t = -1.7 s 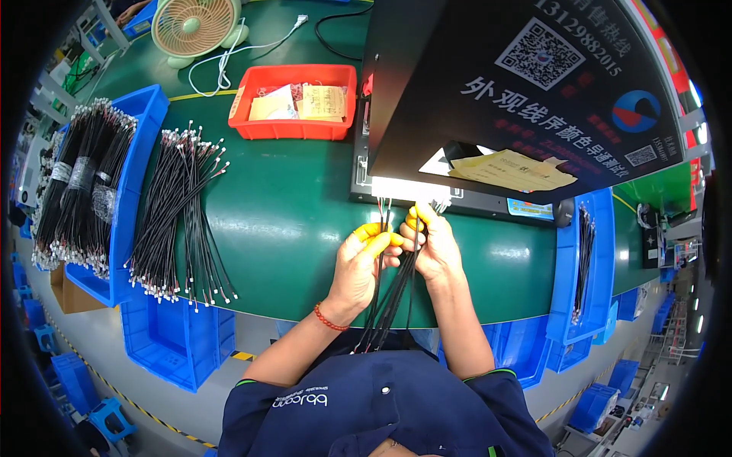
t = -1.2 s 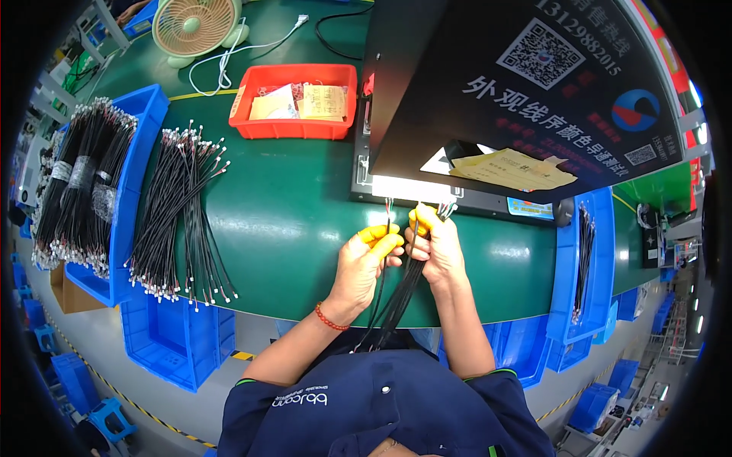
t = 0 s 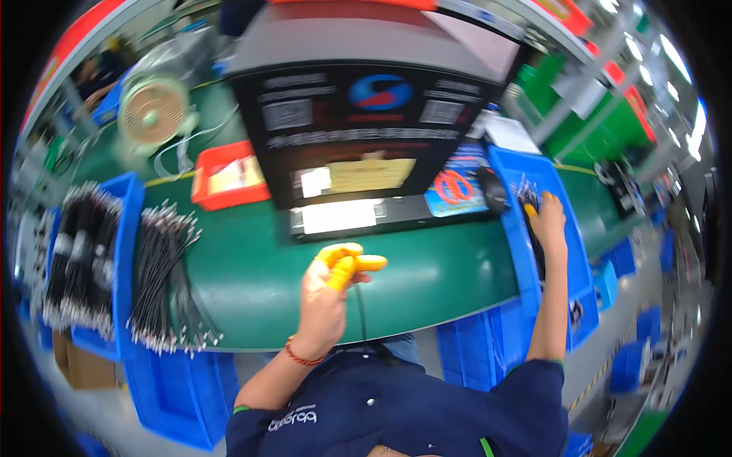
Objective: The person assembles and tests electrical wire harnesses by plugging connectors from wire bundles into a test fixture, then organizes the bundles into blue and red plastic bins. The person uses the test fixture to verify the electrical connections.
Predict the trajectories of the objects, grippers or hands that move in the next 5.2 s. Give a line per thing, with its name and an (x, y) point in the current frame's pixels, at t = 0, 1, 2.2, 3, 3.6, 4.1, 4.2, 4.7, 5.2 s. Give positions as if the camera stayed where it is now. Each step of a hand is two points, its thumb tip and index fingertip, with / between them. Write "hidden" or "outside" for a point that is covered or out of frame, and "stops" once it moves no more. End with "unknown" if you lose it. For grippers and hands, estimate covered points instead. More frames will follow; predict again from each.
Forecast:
large loose pile of black wires: (164, 278) (164, 278) hidden (150, 276) (155, 283) (211, 291) (213, 291) (214, 291) (166, 277)
small bundle of black wires: hidden hidden hidden hidden hidden hidden hidden (270, 279) (312, 303)
left hand: (348, 258)/(356, 249) (338, 268)/(341, 261) (291, 312)/(285, 303) (210, 282)/(165, 264) (175, 273)/(139, 261) (206, 275)/(197, 262) (206, 276)/(193, 264) (236, 276)/(193, 256) (188, 269)/(164, 241)
right hand: (531, 205)/(540, 201) (378, 309)/(378, 321) unknown

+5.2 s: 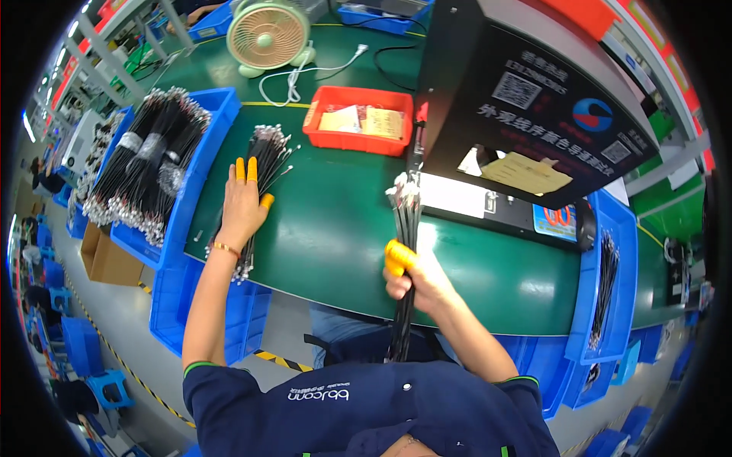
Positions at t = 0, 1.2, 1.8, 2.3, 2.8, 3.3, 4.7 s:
small bundle of black wires: (405, 274) (415, 279) (417, 279) (422, 282) stops
left hand: (275, 198)/(258, 162) (432, 252)/(431, 247) (426, 244)/(429, 240) (438, 259)/(435, 252) stops
right hand: (395, 246)/(395, 256) (458, 224)/(450, 230) (463, 217)/(456, 227) (453, 220)/(450, 228) (460, 216)/(451, 223) (460, 219)/(460, 229) (452, 222)/(450, 232)

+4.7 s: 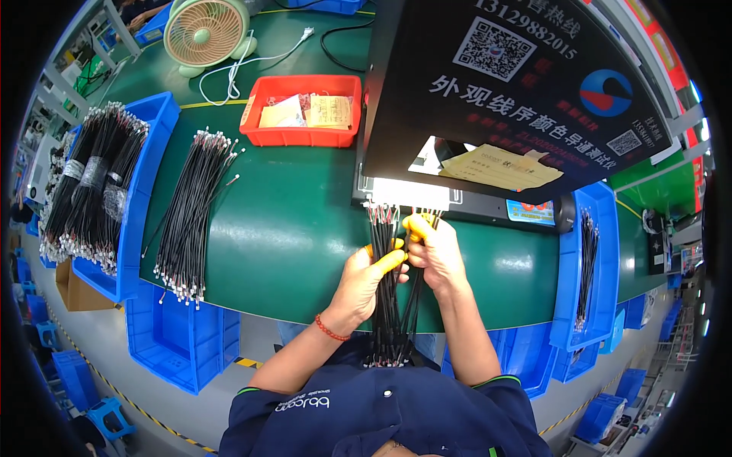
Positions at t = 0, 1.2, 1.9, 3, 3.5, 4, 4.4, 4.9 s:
right hand: (413, 216)/(411, 227) (422, 211)/(421, 220) (422, 205)/(413, 217) (423, 215)/(419, 230) (426, 211)/(416, 219) (418, 215)/(414, 226) (422, 207)/(415, 217) (427, 212)/(425, 225)

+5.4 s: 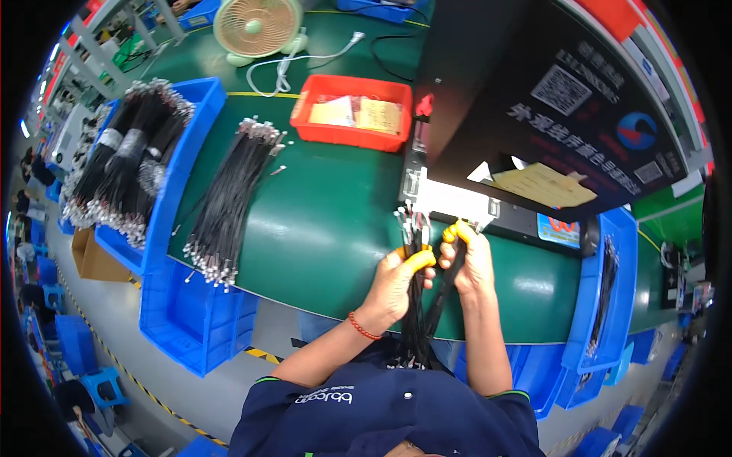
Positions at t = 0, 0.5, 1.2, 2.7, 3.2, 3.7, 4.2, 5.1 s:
small bundle of black wires: (423, 292) (445, 281) (441, 287) (432, 300) (435, 306) (421, 299) (442, 285) (358, 258)
left hand: (431, 256)/(430, 252) (446, 249)/(448, 254) (439, 249)/(441, 252) (427, 259)/(434, 258) (391, 251)/(397, 244) (332, 223)/(335, 216) (354, 205)/(349, 204) (356, 194)/(343, 186)
right hand: (462, 223)/(458, 231) (476, 224)/(472, 225) (479, 219)/(472, 228) (457, 230)/(456, 239) (464, 222)/(465, 236) (460, 216)/(457, 229) (472, 209)/(459, 210) (467, 203)/(454, 196)

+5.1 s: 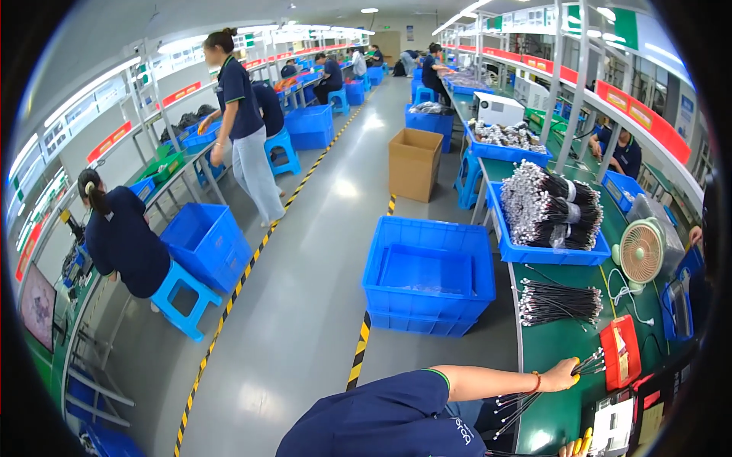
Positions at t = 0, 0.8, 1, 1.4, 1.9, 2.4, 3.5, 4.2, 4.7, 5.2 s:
small bundle of black wires: (528, 400) (530, 410) outside (536, 453) stops
left hand: (577, 377)/(577, 367) (576, 382)/(576, 377) (574, 377)/(570, 379) (570, 430)/(566, 432) (568, 426)/(565, 433) (563, 433)/(560, 440) (565, 430)/(563, 434) (567, 433)/(564, 433) (570, 435)/(568, 436) (567, 429)/(566, 434)
right hand: (587, 441)/(587, 433) (587, 445)/(586, 442) (584, 442)/(585, 431) (584, 434)/(577, 429) (579, 443)/(576, 442) (583, 443)/(576, 443) (583, 443)/(577, 443) (584, 446)/(577, 445) (583, 437)/(575, 437) (581, 447)/(576, 445)

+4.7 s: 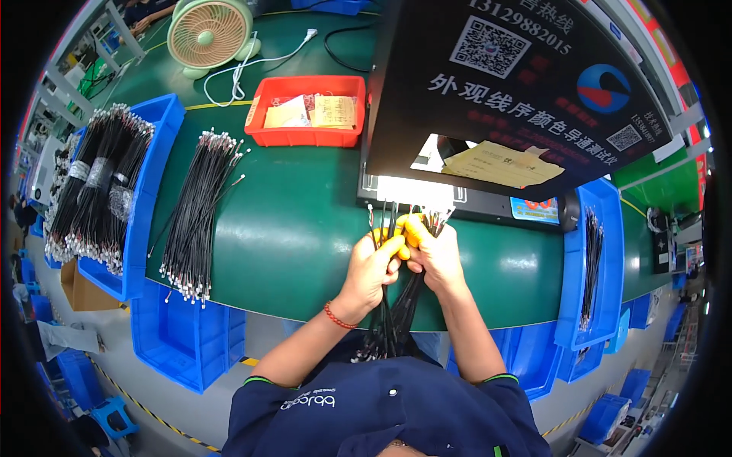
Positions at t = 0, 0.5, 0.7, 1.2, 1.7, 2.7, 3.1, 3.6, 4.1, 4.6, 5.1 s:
left hand: (397, 237)/(398, 238) (386, 236)/(393, 236) (389, 237)/(394, 238) (387, 233)/(391, 232) (398, 240)/(398, 235) (401, 244)/(408, 242) (375, 243)/(389, 241) (379, 238)/(394, 235) (381, 233)/(393, 223) (392, 239)/(394, 223) (426, 332)/(437, 318)
right hand: (413, 216)/(406, 225) (430, 209)/(422, 216) (430, 208)/(421, 216) (427, 209)/(423, 220) (413, 217)/(412, 229) (420, 217)/(414, 226) (429, 206)/(424, 215) (425, 213)/(425, 225) (431, 206)/(428, 217) (427, 210)/(424, 222) (439, 205)/(434, 212)

